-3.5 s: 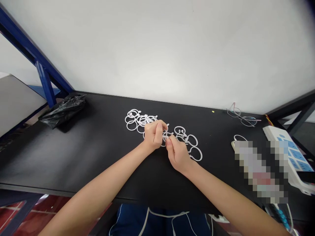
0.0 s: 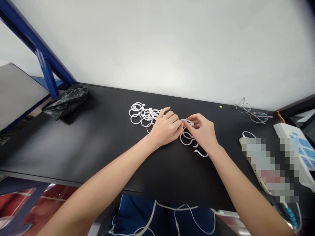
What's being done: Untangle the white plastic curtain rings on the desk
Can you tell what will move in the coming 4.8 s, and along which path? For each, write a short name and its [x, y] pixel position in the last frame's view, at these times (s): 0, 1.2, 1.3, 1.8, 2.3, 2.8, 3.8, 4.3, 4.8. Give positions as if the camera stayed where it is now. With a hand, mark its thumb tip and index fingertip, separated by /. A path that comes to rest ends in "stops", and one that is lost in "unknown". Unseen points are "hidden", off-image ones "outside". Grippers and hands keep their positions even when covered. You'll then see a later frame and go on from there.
white plastic curtain ring: [188, 123] [194, 126] [192, 128] [182, 125] [178, 121] [176, 125] [172, 125] [171, 126] [171, 127]
left hand: [183, 122]/[179, 126] [197, 137]/[198, 126] [198, 140]/[196, 125] [188, 133]/[189, 121] [173, 114]/[182, 115] [184, 121]/[181, 125] [173, 115]/[174, 124] [171, 117]/[175, 126] [172, 119]/[174, 129]
right hand: [183, 121]/[187, 121] [196, 113]/[191, 118] [194, 113]/[189, 120] [191, 129]/[186, 127] [184, 129]/[182, 127] [187, 129]/[185, 134] [179, 132]/[184, 140] [180, 133]/[185, 143] [180, 135]/[184, 145]

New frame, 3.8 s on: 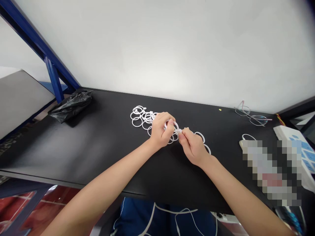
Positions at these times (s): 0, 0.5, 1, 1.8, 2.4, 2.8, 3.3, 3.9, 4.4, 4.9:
white plastic curtain ring: hidden hidden hidden [189, 134] [189, 134] [188, 133] [192, 130] [197, 124] [201, 122] [209, 121]
white plastic curtain ring: hidden hidden hidden hidden hidden hidden [189, 132] [194, 125] [193, 121] [193, 121]
white plastic curtain ring: hidden hidden hidden hidden hidden hidden [193, 135] [198, 131] [197, 129] [199, 129]
left hand: [173, 119]/[174, 127] [171, 121]/[175, 129] [172, 122]/[174, 132] [181, 127]/[175, 124] [180, 129]/[173, 125] [174, 125]/[171, 126] [175, 125]/[171, 125] [176, 125]/[172, 125] [176, 125]/[172, 125] [182, 127]/[180, 119]
right hand: [179, 135]/[184, 143] [180, 136]/[185, 146] [179, 138]/[184, 147] [217, 122]/[211, 138] [186, 127]/[190, 127] [186, 128]/[189, 128] [190, 127]/[191, 124] [195, 121]/[197, 117] [200, 118]/[201, 115] [197, 115]/[200, 118]

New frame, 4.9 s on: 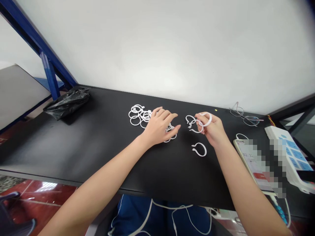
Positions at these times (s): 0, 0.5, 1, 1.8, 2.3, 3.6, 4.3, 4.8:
white plastic curtain ring: [205, 119] [192, 125] [191, 127] [206, 125] [204, 133] [184, 129] [182, 127] [181, 126]
white plastic curtain ring: [196, 127] [189, 133] [188, 138] [182, 127] [183, 127] [189, 133] stops
left hand: [180, 125]/[178, 118] [185, 132]/[185, 131] [181, 129]/[178, 135] [173, 123]/[170, 132] [179, 123]/[171, 132] [190, 136]/[188, 124] [190, 133]/[187, 123] [188, 132]/[185, 124]
right hand: [194, 114]/[197, 117] [184, 121]/[185, 124] [183, 123]/[186, 126] [190, 118]/[197, 124] [186, 127]/[189, 128] [190, 125]/[184, 123] [190, 122]/[190, 123] [189, 121]/[191, 123]

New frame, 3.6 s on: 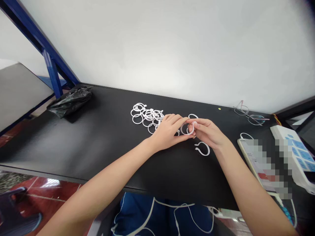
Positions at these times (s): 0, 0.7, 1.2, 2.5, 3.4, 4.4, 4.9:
white plastic curtain ring: [193, 118] [193, 118] [193, 118] [194, 118] [190, 115] [175, 123] [176, 121]
left hand: [193, 135]/[191, 123] [193, 132]/[190, 122] [191, 131]/[189, 123] [177, 126]/[176, 122] [182, 125]/[181, 113] [181, 125]/[179, 121] [187, 119]/[183, 118]
right hand: [193, 123]/[187, 121] [194, 121]/[194, 122] [193, 119]/[195, 122] [197, 120]/[195, 116] [190, 119]/[191, 116] [183, 127]/[180, 127] [185, 124]/[184, 126]

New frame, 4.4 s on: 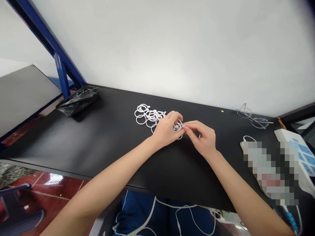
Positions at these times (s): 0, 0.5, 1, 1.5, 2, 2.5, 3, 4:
white plastic curtain ring: [195, 133] [195, 133] [195, 133] [195, 133] [195, 133] [195, 133] [197, 130] [190, 120]
left hand: [184, 126]/[181, 122] [190, 121]/[185, 120] [176, 116]/[179, 126] [174, 118]/[178, 129] [172, 117]/[175, 128] [173, 117]/[172, 124] [174, 116]/[171, 122] [187, 127]/[183, 128]
right hand: [185, 128]/[183, 128] [188, 126]/[187, 127] [182, 132]/[186, 139] [181, 135]/[185, 143] [182, 134]/[188, 145] [192, 125]/[198, 132] [190, 129]/[195, 131] [192, 126]/[195, 118]

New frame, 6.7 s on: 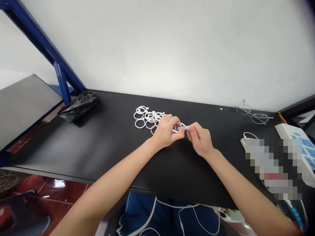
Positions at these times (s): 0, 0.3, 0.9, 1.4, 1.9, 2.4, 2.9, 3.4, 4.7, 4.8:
white plastic curtain ring: [205, 149] [205, 149] [205, 149] [202, 146] [194, 124] [195, 124] [195, 121] [186, 124] [179, 123] [179, 123]
left hand: [184, 126]/[177, 129] [184, 126]/[177, 129] [184, 126]/[178, 127] [188, 133]/[175, 126] [188, 133]/[174, 125] [188, 131]/[176, 125] [188, 130]/[180, 124] [191, 132]/[185, 120] [184, 121]/[180, 123] [183, 120]/[179, 122]
right hand: [190, 128]/[189, 136] [189, 128]/[189, 136] [188, 124]/[192, 134] [188, 127]/[193, 134] [188, 126]/[192, 123] [191, 126]/[193, 120] [192, 122]/[191, 119] [191, 121]/[191, 120] [188, 123]/[187, 123] [185, 125]/[185, 125]

